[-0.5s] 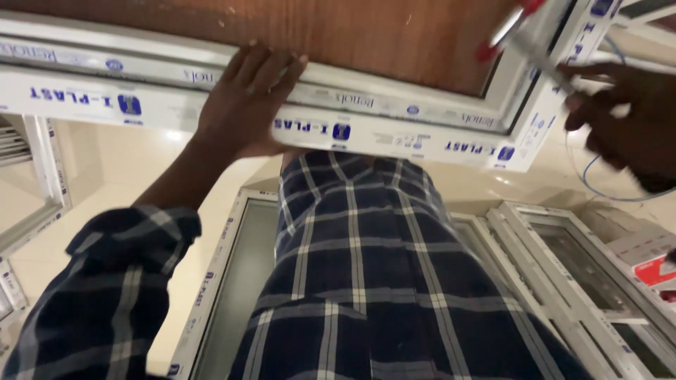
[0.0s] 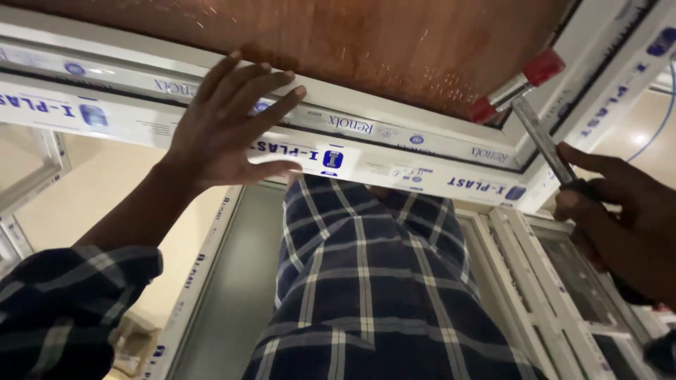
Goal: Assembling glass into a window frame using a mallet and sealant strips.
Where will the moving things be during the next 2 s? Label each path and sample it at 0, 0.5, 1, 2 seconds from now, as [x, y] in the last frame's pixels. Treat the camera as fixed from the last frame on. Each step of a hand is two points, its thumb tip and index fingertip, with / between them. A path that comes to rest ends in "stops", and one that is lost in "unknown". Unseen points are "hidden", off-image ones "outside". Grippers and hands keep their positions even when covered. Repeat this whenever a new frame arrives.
red-tipped mallet with metal shaft: [542, 139] [519, 127] [516, 107] [523, 104]
left hand: [297, 166]/[298, 91] [189, 107]/[66, 109] [288, 93]/[181, 36] [249, 78]/[138, 89]
right hand: [567, 199]/[569, 156] [560, 190]/[560, 143] [565, 175]/[557, 130] [589, 171]/[574, 137]

